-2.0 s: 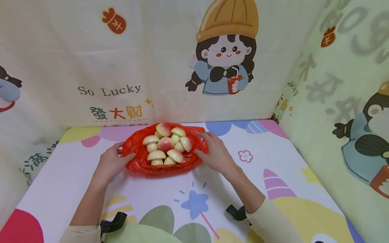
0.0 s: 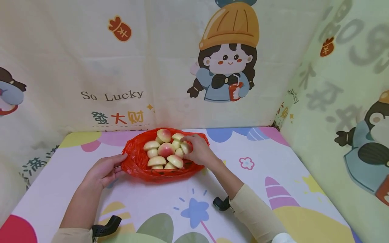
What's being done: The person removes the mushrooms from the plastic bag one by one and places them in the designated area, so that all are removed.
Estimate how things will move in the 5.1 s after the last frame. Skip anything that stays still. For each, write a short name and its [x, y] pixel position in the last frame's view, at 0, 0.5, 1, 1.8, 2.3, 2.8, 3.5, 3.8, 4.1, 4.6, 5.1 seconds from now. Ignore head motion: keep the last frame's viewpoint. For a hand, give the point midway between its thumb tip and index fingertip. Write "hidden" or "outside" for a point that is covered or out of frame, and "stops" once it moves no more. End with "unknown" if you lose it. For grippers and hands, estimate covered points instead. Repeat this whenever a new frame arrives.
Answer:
cream toy mushroom with pink cap: [183, 149] [184, 149] [183, 149] [187, 147] [190, 145] [195, 142] [208, 136] [212, 135] [216, 136] [219, 137] [223, 138]
right hand: [180, 150] [179, 152] [179, 152] [184, 148] [187, 145] [193, 141] [206, 135] [211, 134] [215, 134] [217, 135] [222, 136]

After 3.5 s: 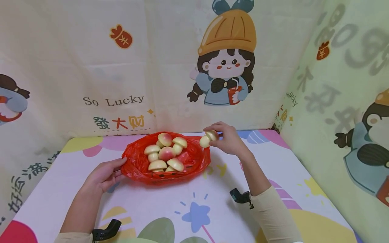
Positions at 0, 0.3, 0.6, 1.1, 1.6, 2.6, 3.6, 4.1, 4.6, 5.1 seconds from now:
cream toy mushroom with pink cap: [208, 139] [212, 138] [215, 138] [219, 139] [224, 139] [222, 146] [222, 147] [222, 147] [222, 147] [224, 149]
right hand: [206, 137] [210, 137] [214, 137] [217, 138] [222, 139] [220, 144] [221, 144] [221, 145] [219, 141] [218, 138]

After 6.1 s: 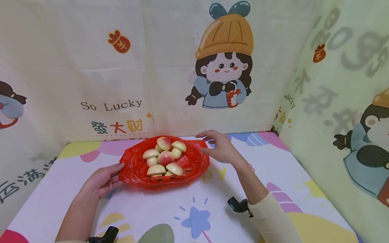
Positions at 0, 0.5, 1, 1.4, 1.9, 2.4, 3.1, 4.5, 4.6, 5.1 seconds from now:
right hand: [198, 145] [184, 154] [175, 162] [170, 167] [167, 170] [162, 174] [164, 177] [161, 174] [162, 173] [166, 169]

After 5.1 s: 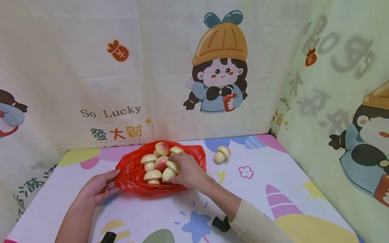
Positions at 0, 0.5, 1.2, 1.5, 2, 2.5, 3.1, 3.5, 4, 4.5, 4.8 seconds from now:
cream toy mushroom with pink cap: [171, 171] [174, 166] [182, 162] [186, 160] [194, 158] [202, 157] [213, 154] [218, 155] [221, 157] [224, 161] [224, 162]
right hand: [166, 173] [170, 167] [179, 161] [183, 160] [191, 159] [200, 157] [211, 156] [216, 157] [220, 159] [223, 162] [224, 163]

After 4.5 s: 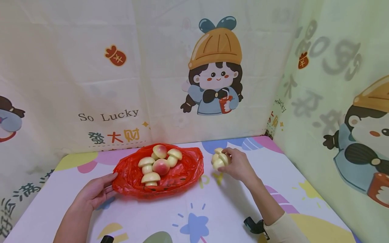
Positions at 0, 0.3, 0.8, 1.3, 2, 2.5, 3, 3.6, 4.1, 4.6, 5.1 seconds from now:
cream toy mushroom with pink cap: [221, 162] [221, 163] [221, 166] [221, 166] [221, 167] [221, 167] [221, 168] stops
right hand: [220, 163] [221, 165] [222, 167] [222, 168] [223, 168] [223, 168] [223, 169] [223, 166] [222, 161] [211, 156] [195, 158]

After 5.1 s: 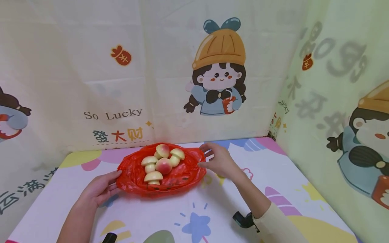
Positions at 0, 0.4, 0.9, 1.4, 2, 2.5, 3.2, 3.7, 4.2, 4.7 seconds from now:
right hand: [198, 158] [187, 155] [180, 153] [177, 149] [175, 151] [172, 156] [172, 159] [172, 158] [174, 158] [175, 157]

